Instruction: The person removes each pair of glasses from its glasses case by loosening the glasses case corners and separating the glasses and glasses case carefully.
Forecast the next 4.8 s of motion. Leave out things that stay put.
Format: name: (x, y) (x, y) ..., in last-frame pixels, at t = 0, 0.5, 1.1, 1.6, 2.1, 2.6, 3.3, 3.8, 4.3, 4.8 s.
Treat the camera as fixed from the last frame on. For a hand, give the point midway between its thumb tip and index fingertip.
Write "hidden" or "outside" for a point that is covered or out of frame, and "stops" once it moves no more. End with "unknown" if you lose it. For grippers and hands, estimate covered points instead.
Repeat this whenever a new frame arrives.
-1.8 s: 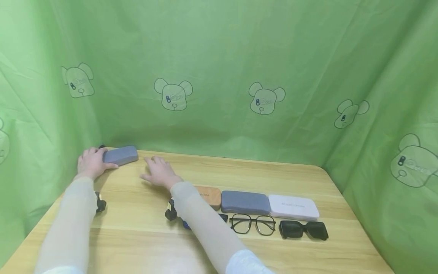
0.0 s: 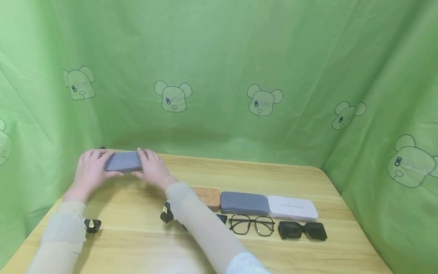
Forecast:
grey glasses case: (123, 162) (126, 165) (131, 171) (134, 177) (140, 182) (144, 189) (147, 192) stops
left hand: (132, 162) (135, 165) (141, 172) (142, 176) (146, 182) (148, 188) (151, 191) (153, 191) (154, 191) (148, 186)
right hand: (148, 159) (151, 162) (156, 171) (158, 176) (162, 183) (164, 190) (167, 192) (170, 193) (171, 193) (164, 187)

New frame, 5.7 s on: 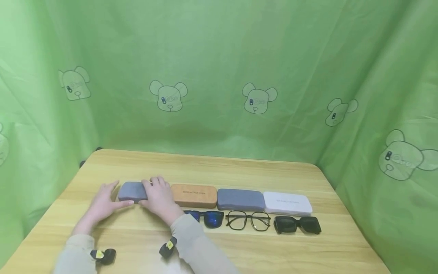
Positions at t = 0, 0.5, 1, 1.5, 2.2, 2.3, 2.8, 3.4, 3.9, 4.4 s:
right hand: (153, 190) (155, 191) (155, 192) (155, 190) (157, 182) (157, 181) (156, 181) (157, 177) (155, 177) (152, 183)

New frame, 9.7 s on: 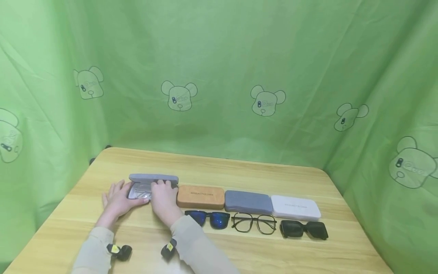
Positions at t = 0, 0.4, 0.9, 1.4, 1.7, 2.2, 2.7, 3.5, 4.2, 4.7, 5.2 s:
thin metal-framed glasses: (151, 192) (151, 192) (151, 191) (151, 191) (152, 191) (152, 192) (152, 197) (154, 207) (154, 213) stops
right hand: (166, 191) (167, 192) (167, 191) (166, 192) (165, 192) (165, 193) (166, 199) (166, 207) (168, 212) stops

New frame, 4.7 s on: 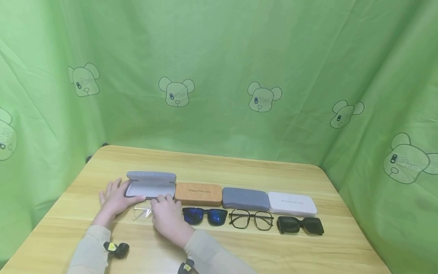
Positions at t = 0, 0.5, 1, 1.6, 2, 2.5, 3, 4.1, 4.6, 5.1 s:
right hand: (167, 210) (167, 209) (162, 208) (162, 198) (161, 185) (163, 166) (166, 161) (160, 173) (158, 176) (158, 181)

